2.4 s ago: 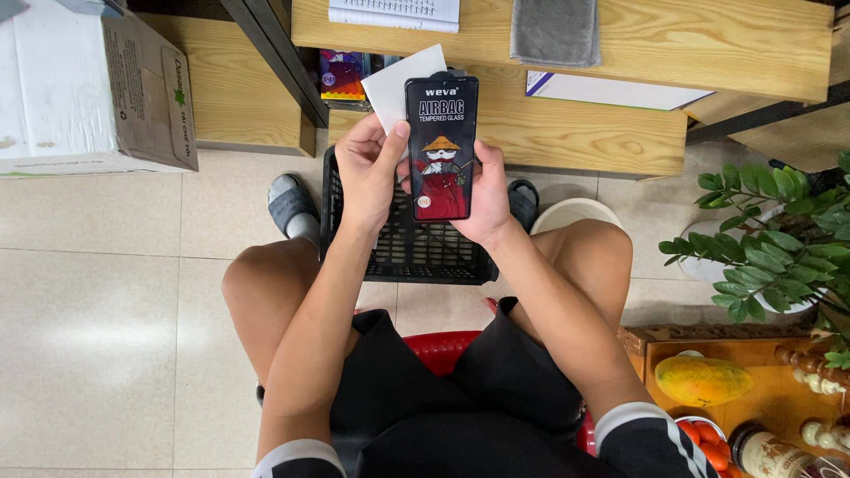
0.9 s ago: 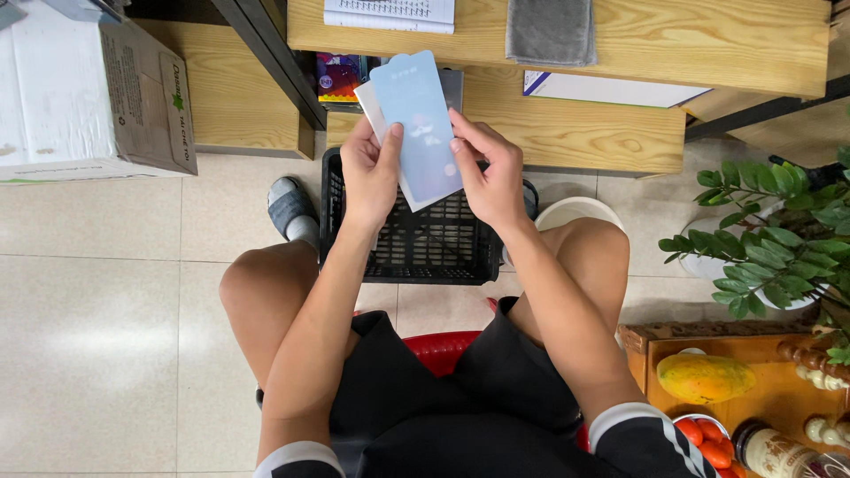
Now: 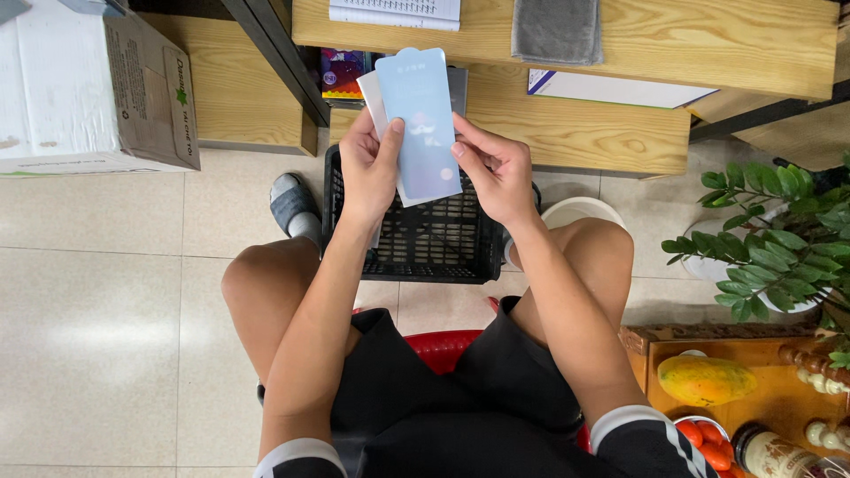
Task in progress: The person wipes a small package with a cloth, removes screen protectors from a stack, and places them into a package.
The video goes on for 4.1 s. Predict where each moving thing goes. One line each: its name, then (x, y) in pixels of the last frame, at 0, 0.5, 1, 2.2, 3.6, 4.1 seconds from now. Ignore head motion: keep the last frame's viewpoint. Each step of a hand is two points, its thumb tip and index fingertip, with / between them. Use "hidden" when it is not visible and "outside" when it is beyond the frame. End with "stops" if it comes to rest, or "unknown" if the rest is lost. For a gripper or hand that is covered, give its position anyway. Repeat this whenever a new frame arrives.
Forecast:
black printed screen protector: (420, 125) (428, 121) (501, 98) (500, 109) (402, 160) (450, 132)
white translucent sleeve: (380, 117) (390, 127) (406, 153) (451, 212) (402, 161) (450, 132)
left hand: (398, 120)/(401, 111) (407, 126)/(406, 120) (407, 125)/(413, 140) (467, 182)/(463, 197) (363, 113)/(359, 102) (481, 203)/(482, 212)
right hand: (456, 147)/(456, 118) (457, 143)/(462, 107) (493, 130)/(506, 89) (541, 117)/(467, 93) (427, 187)/(428, 190) (464, 150)/(466, 147)

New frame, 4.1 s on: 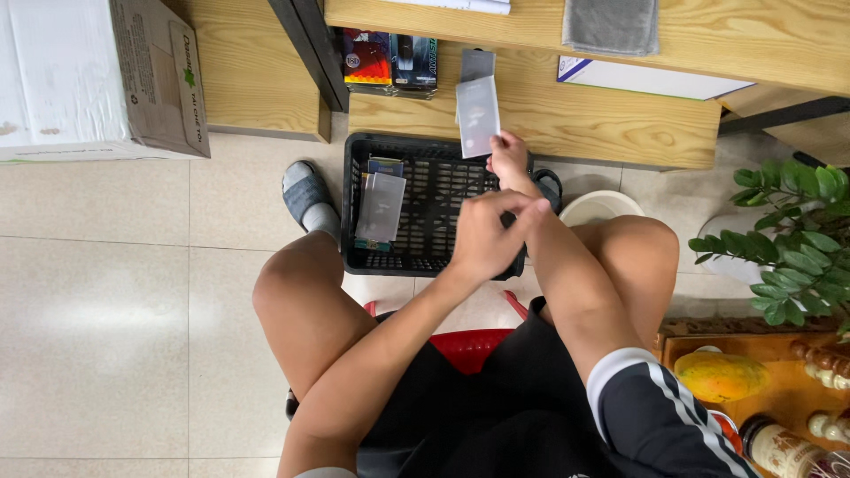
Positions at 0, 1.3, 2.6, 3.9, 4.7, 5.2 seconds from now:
white translucent sleeve: (478, 117) (489, 82) stops
black printed screen protector: hidden hidden (443, 157) (492, 143) (637, 78) (534, 127)
white translucent sleeve: (381, 207) (381, 207) (426, 150) (453, 148) (481, 169) (444, 108)
left hand: (546, 202)/(545, 212) (544, 199)/(547, 205) (452, 109)/(407, 85) (492, 183)/(487, 110) (543, 190)/(476, 104) (461, 117)/(432, 84)
right hand: (492, 136)/(494, 133) (393, 216)/(400, 216) (465, 230)/(464, 189) (548, 113)/(540, 109) (677, 82)/(669, 38) (584, 106)/(507, 108)

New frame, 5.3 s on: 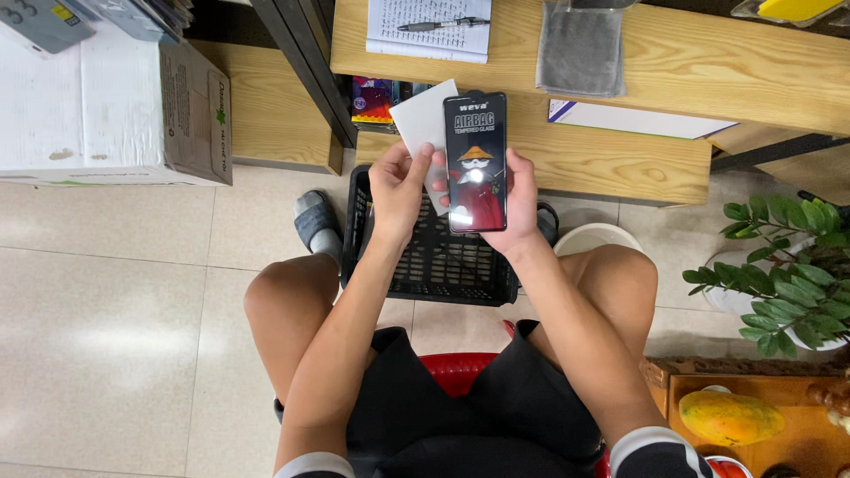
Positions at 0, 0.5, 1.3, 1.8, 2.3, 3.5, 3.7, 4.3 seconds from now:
black printed screen protector: (475, 162) (461, 159) (454, 158) (456, 156) (451, 154) (458, 138) (448, 142) (448, 145)
white translucent sleeve: (424, 137) (409, 122) (400, 121) (401, 120) (396, 117) (426, 140) (413, 137) (410, 136)
left hand: (432, 147)/(433, 143) (434, 145)/(441, 156) (422, 143)/(430, 160) (422, 144)/(429, 160) (418, 141)/(426, 157) (446, 157)/(456, 153) (431, 152)/(441, 150) (432, 150)/(438, 145)
right hand: (513, 142)/(457, 147) (488, 148)/(450, 153) (482, 147)/(439, 157) (486, 159)/(447, 148) (483, 163)/(440, 158) (445, 184)/(477, 130) (460, 174)/(482, 135) (486, 164)/(481, 140)

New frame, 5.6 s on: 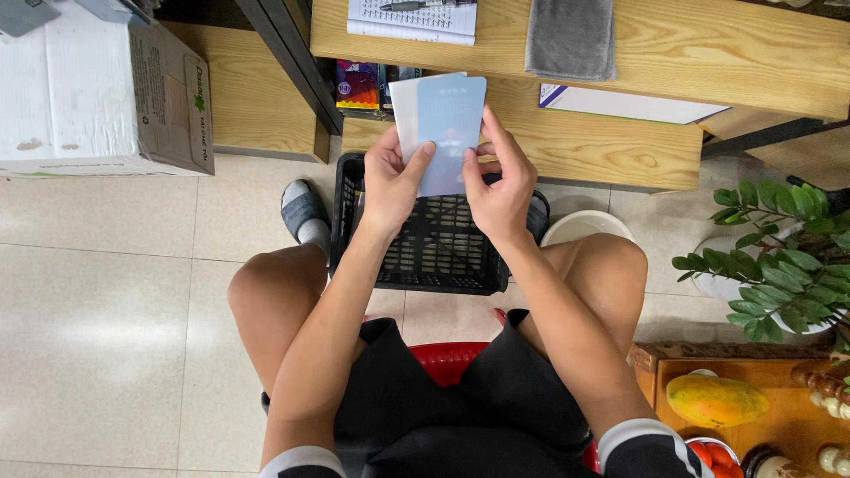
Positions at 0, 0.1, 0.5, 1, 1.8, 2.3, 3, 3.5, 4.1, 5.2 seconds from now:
black printed screen protector: (449, 135) (450, 137) (473, 118) (573, 104) (522, 115) (483, 171) (412, 155) (453, 171) hidden hidden
white translucent sleeve: (412, 127) (411, 131) (429, 142) (458, 180) (464, 212) (459, 206) (411, 156) (452, 173) (457, 113) (457, 113)
left hand: (432, 143)/(429, 134) (436, 144)/(430, 137) (420, 133)/(431, 149) (459, 170)/(453, 191) (474, 189)/(474, 202) (470, 181)/(471, 195) (396, 123)/(390, 110) (428, 175)/(427, 160) (481, 226)/(487, 219) (492, 239)/(487, 240)
right hand: (473, 150)/(489, 111) (461, 152)/(490, 105) (449, 161)/(505, 97) (623, 111)/(544, 76) (566, 115)/(496, 90) (582, 111)/(513, 116) (433, 171)/(440, 181) (473, 173)/(470, 174) (473, 154)/(478, 152) (362, 239)/(379, 237)

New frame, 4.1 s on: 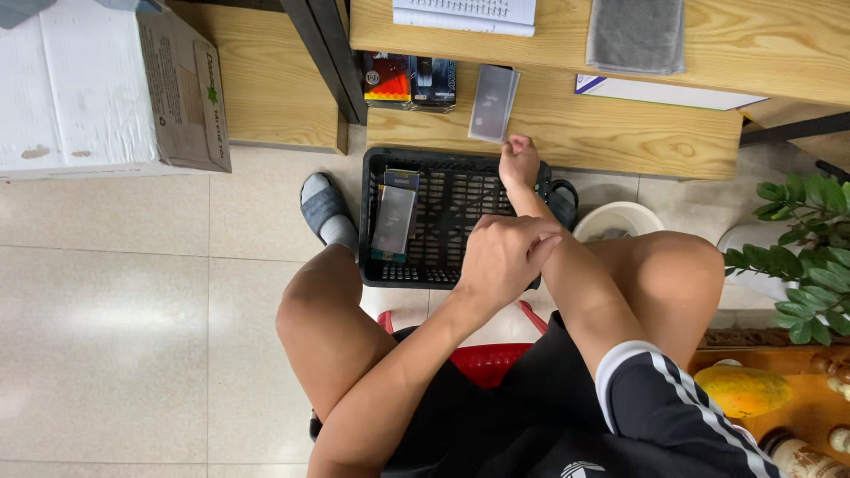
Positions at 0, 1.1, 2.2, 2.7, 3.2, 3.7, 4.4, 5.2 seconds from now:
black printed screen protector: hidden hidden (469, 156) (494, 175) (539, 183) (573, 170) (585, 137) (523, 161)
white translucent sleeve: (393, 219) (393, 219) (463, 148) (478, 168) (515, 185) (519, 220) (466, 148) (455, 117)
left hand: (553, 237)/(560, 230) (568, 254)/(562, 254) (514, 159)/(413, 108) (525, 186)/(470, 123) (542, 222)/(526, 157) (569, 252)/(554, 182) (486, 148)/(438, 99) (488, 140)/(494, 160)
right hand: (507, 141)/(512, 138) (386, 230)/(403, 228) (500, 196)/(502, 185) (575, 155)/(551, 157) (597, 135)/(585, 140) (596, 212)/(590, 129) (634, 129)/(574, 108) (563, 145)/(499, 166)

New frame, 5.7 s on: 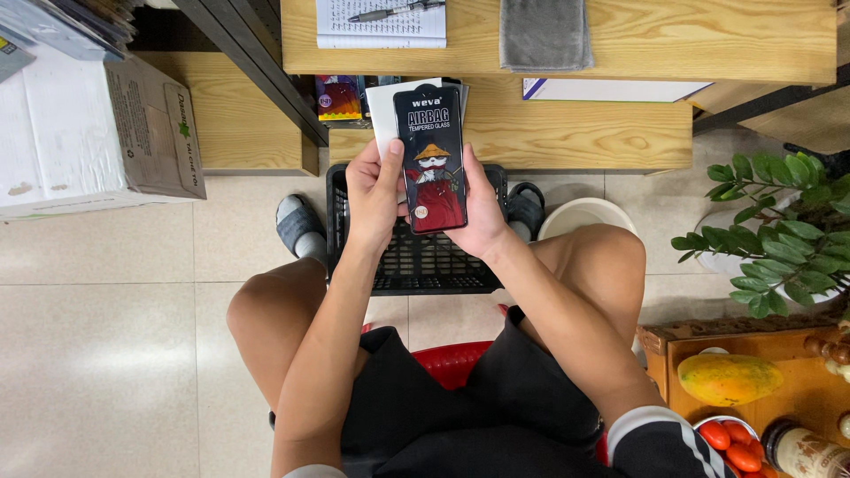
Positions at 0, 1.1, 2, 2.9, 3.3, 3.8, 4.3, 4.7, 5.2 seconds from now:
black printed screen protector: (432, 158) (441, 147) (415, 133) (417, 136) (418, 136) (457, 115) (549, 86) (509, 102) (505, 140)
white translucent sleeve: (386, 127) (393, 136) (382, 146) (381, 146) (382, 145) (420, 176) (445, 194) (449, 213) (461, 219)
left hand: (396, 143)/(406, 159) (379, 144)/(397, 151) (389, 137)/(402, 143) (388, 142)/(400, 145) (395, 145)/(406, 148) (409, 149)/(413, 169) (450, 183)/(445, 203) (460, 195)/(459, 213) (465, 204)/(466, 217)
right hand: (463, 141)/(416, 152) (470, 150)/(431, 139) (452, 159)/(450, 127) (451, 163)/(451, 132) (450, 160)/(453, 129) (450, 156)/(470, 110) (588, 109)/(528, 86) (541, 129)/(489, 106) (576, 118)/(536, 71)

